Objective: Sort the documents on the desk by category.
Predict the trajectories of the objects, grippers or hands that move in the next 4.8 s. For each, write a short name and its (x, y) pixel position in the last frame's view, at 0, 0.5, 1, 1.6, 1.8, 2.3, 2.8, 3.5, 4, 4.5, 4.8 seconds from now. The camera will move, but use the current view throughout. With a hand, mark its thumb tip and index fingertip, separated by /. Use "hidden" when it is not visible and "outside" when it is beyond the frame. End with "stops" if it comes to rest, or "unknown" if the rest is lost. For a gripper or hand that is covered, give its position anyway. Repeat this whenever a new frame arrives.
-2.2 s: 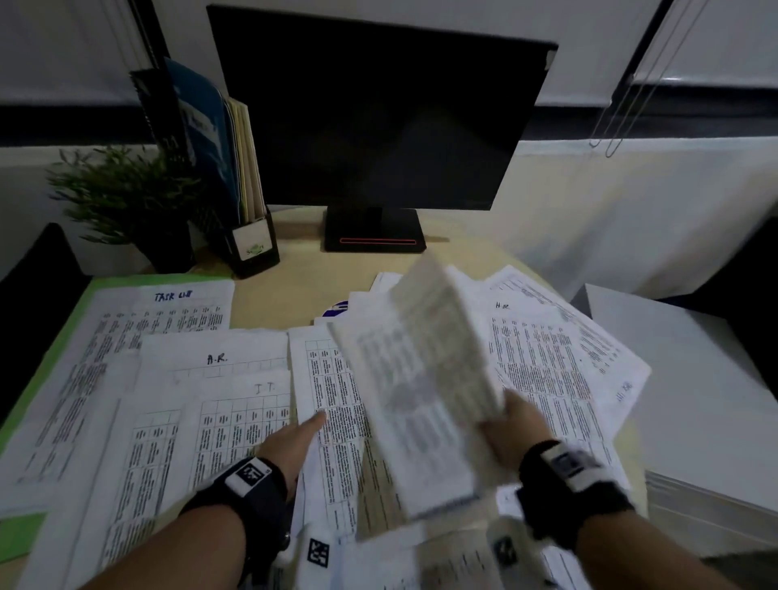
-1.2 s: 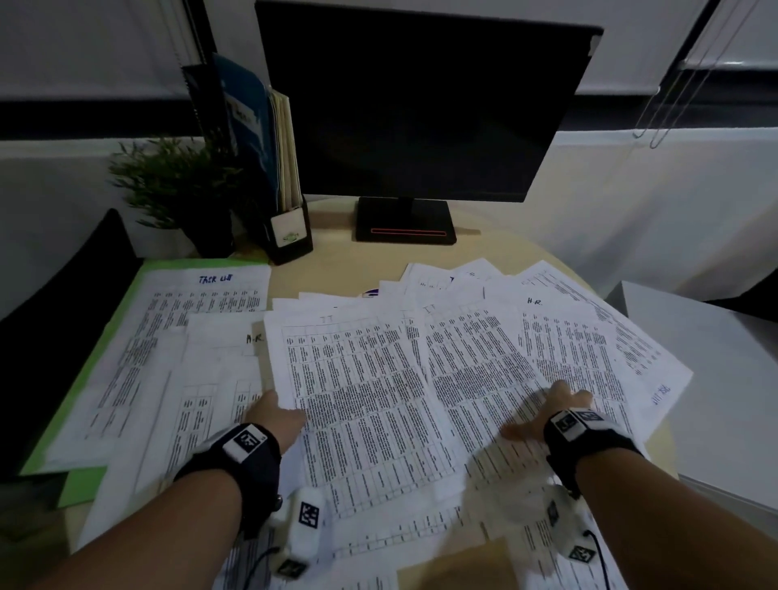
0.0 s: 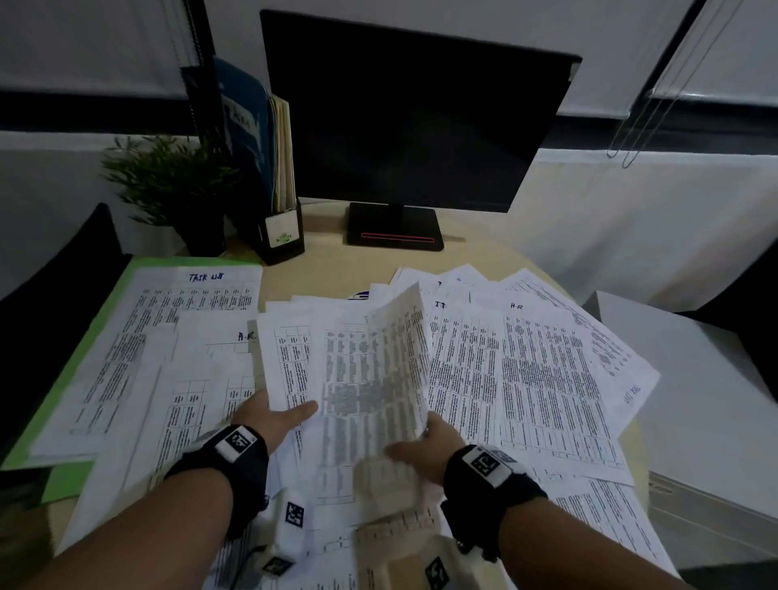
stack of IT sheets: (292, 389) (353, 400) (354, 401) (371, 415) (367, 413) (347, 307) (360, 332) (281, 504) (292, 466) stops
printed sheet with blue IT heading: (466, 377) (456, 372) (459, 303) (378, 415) (372, 413) (344, 339) (363, 358) (282, 503) (292, 466) stops
bunch of HR sheets: (557, 383) (557, 383) (557, 383) (557, 383) (557, 383) (557, 383) (557, 383) (557, 383) (557, 383) (559, 374) (558, 365)
left hand: (317, 402)/(290, 397) (309, 417)/(278, 399) (308, 419)/(281, 403) (343, 427)/(288, 386) (328, 441)/(305, 389) (279, 342)/(270, 303) (317, 327)/(286, 281) (208, 449)/(215, 447) (242, 425)/(211, 392) (483, 456)/(451, 392) (492, 450)/(469, 393)
right hand: (380, 446)/(406, 434) (450, 432)/(511, 386) (517, 333)/(512, 337) (431, 438)/(445, 418) (435, 406)/(466, 387) (419, 347)/(421, 327) (451, 323)/(490, 290) (371, 435)/(370, 422) (415, 415)/(433, 401) (549, 409)/(598, 414) (546, 433)/(578, 412)

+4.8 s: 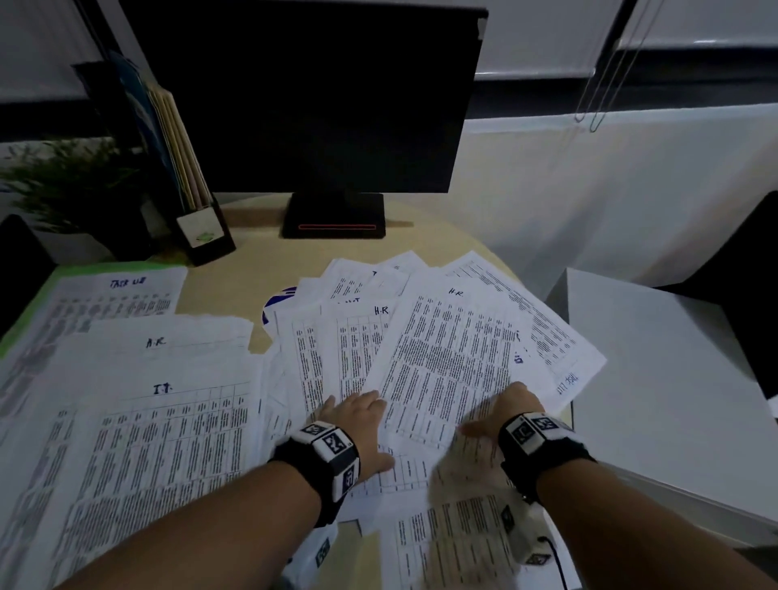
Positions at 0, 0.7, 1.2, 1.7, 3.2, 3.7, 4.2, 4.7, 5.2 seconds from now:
stack of IT sheets: (146, 480) (146, 480) (146, 480) (146, 480) (146, 480) (185, 418) (266, 427) (279, 396) (251, 419)
printed sheet with blue IT heading: (146, 480) (146, 480) (146, 480) (146, 480) hidden hidden (268, 426) (281, 396) (247, 420)
bunch of HR sheets: (444, 362) (430, 389) (415, 350) (393, 387) outside outside outside outside outside
left hand: (396, 451)/(383, 390) (339, 413)/(307, 391) (338, 365)/(286, 360) (336, 399)/(305, 383) (113, 459)/(112, 430) (80, 453)/(84, 440) outside (35, 468)/(25, 442) outside
right hand: (461, 429)/(502, 405) (446, 421)/(453, 417) (438, 394)/(440, 371) (460, 390)/(447, 391) (249, 431)/(260, 425) (214, 440)/(193, 435) (337, 401)/(335, 378) (363, 366)/(346, 354) (324, 394)/(316, 376)

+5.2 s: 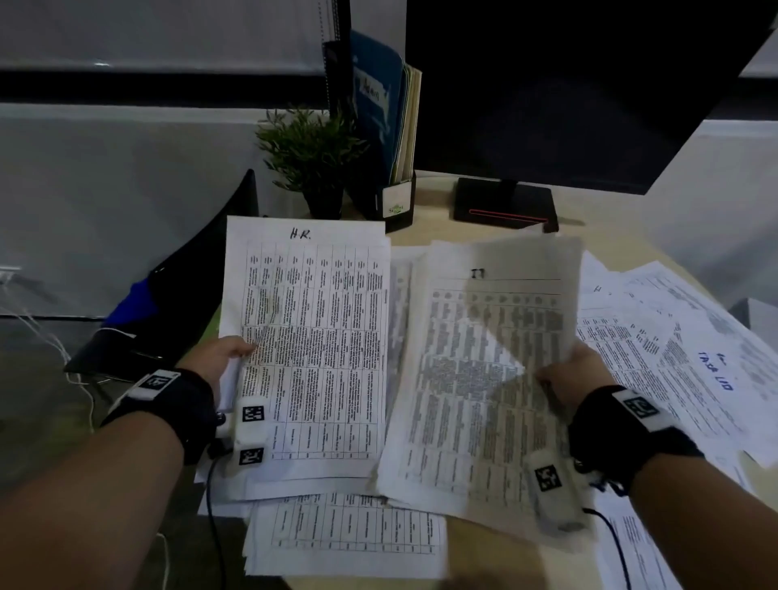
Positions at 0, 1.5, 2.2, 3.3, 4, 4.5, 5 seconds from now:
stack of IT sheets: (480, 383) (372, 386) (443, 390) (436, 433) (386, 421) stops
printed sheet with blue IT heading: (480, 383) hidden hidden (436, 435) (468, 452) stops
bunch of HR sheets: (310, 353) (313, 408) (342, 389) (308, 365) (359, 301) stops
printed sheet with faint IT heading: (626, 359) (626, 359) (626, 359) (626, 359) (626, 359) (679, 408) (685, 350)
left hand: (258, 344)/(251, 348) (270, 402)/(267, 403) (293, 386)/(289, 393) (281, 384)/(297, 352) (390, 346)/(382, 311) (540, 429)/(526, 419) (551, 358)/(483, 344)
right hand: (545, 375)/(537, 357) (387, 405)/(382, 389) (448, 382)/(438, 374) (495, 411)/(496, 394) (632, 425)/(682, 410) (654, 457)/(696, 449) (666, 402)/(662, 368)

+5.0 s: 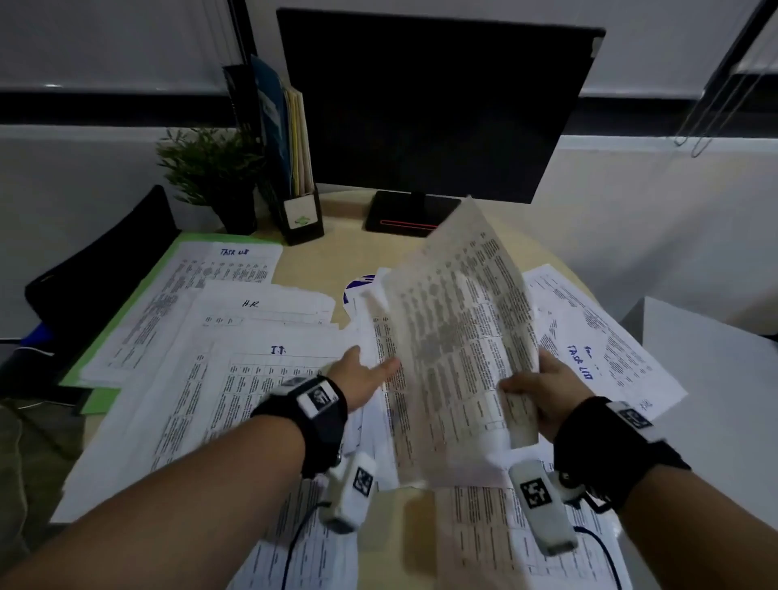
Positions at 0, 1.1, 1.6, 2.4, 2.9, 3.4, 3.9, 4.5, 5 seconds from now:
printed sheet with faint IT heading: (456, 335) (279, 420) (280, 394) stops
printed Task List sheet: (379, 377) (379, 377) (451, 373) (564, 305) (448, 383) (451, 390) (467, 394) (453, 390) (443, 341)
printed Task List sheet: hidden hidden hidden (480, 374) (480, 374) (510, 340) (510, 348) (515, 357) (486, 318)
left hand: (403, 353)/(359, 344) (367, 462)/(361, 375) (357, 468)/(348, 380) (416, 386)/(397, 345) (421, 404)/(410, 384) (421, 391)/(404, 384) (462, 400)/(439, 386) (443, 413)/(434, 397) (423, 343)/(371, 330)
right hand: (501, 389)/(498, 357) (453, 425)/(516, 390) (512, 407)/(524, 412) (631, 361)/(624, 363) (537, 407)/(558, 412) (497, 438)/(536, 406) (510, 426)/(556, 397) (507, 438)/(526, 387) (519, 384)/(550, 323)

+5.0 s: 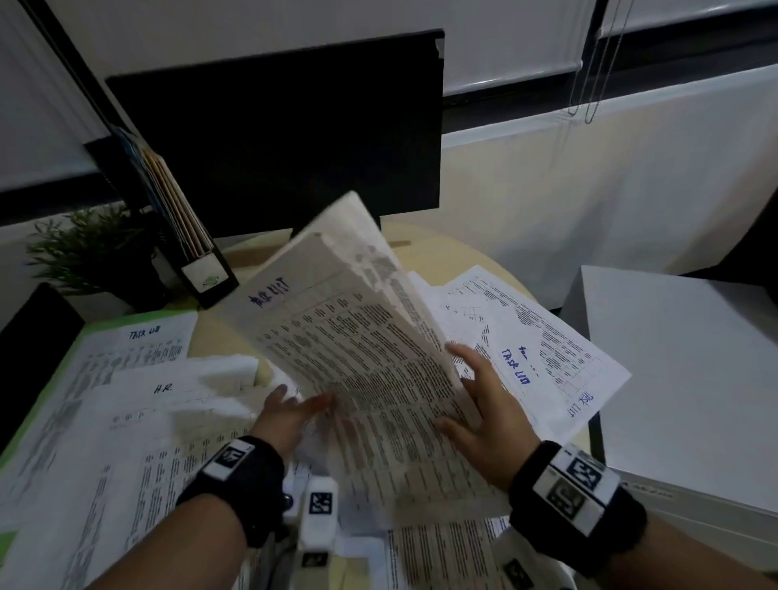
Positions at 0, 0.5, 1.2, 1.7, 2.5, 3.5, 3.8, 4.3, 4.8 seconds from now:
printed Task List sheet: (371, 377) (349, 448) (414, 454) (416, 448) (403, 430) (406, 420) (409, 423) (414, 409) (424, 419)
pair of Task List sheets: (511, 365) (511, 365) (512, 387) (510, 372) (475, 316) (485, 295) (511, 277) (529, 331) (532, 324)
left hand: (339, 392)/(295, 385) (300, 440)/(294, 424) (354, 441)/(349, 422) (356, 442)/(356, 425) (345, 426)/(351, 413) (352, 419)/(343, 413) (345, 426)/(339, 425) (352, 413)/(352, 411) (359, 412)/(363, 410)
right hand: (430, 420)/(437, 352) (502, 411)/(534, 393) (523, 391)/(538, 395) (515, 373)/(518, 368) (496, 323)/(506, 323) (534, 307)/(519, 311) (575, 278)/(559, 279) (534, 365)/(575, 362) (579, 339)/(599, 335)

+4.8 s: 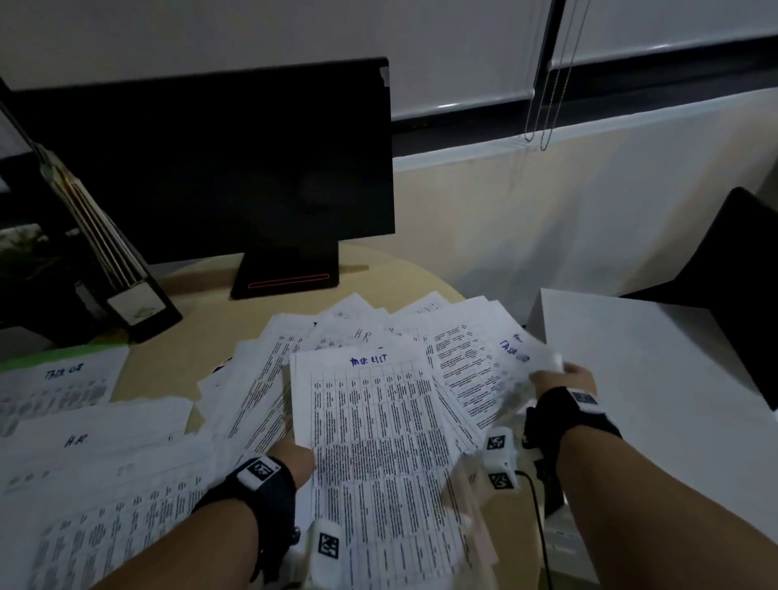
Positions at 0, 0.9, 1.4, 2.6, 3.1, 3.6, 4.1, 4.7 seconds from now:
printed Task List sheet: (377, 462) (358, 463) hidden hidden hidden hidden hidden hidden
pair of Task List sheets: (486, 359) (519, 197) (364, 488) (357, 446) (368, 449) (365, 453) (285, 284) (299, 290)
Task List sheets with corner note: (471, 422) (471, 422) (471, 422) (471, 422) (488, 401) (458, 253) hidden outside
left hand: (303, 460)/(308, 457) (275, 465)/(279, 445) (274, 446)/(278, 449) (294, 457)/(286, 431) (310, 464)/(293, 446) (306, 460)/(285, 434) (192, 399)/(217, 376) (235, 398)/(257, 342)
right hand: (533, 375)/(553, 369) (607, 221)/(596, 218) (442, 428)/(448, 402) (527, 378)/(558, 369) (517, 380)/(518, 371) (595, 204)/(597, 199) (455, 333)/(419, 338) (381, 284)/(366, 282)

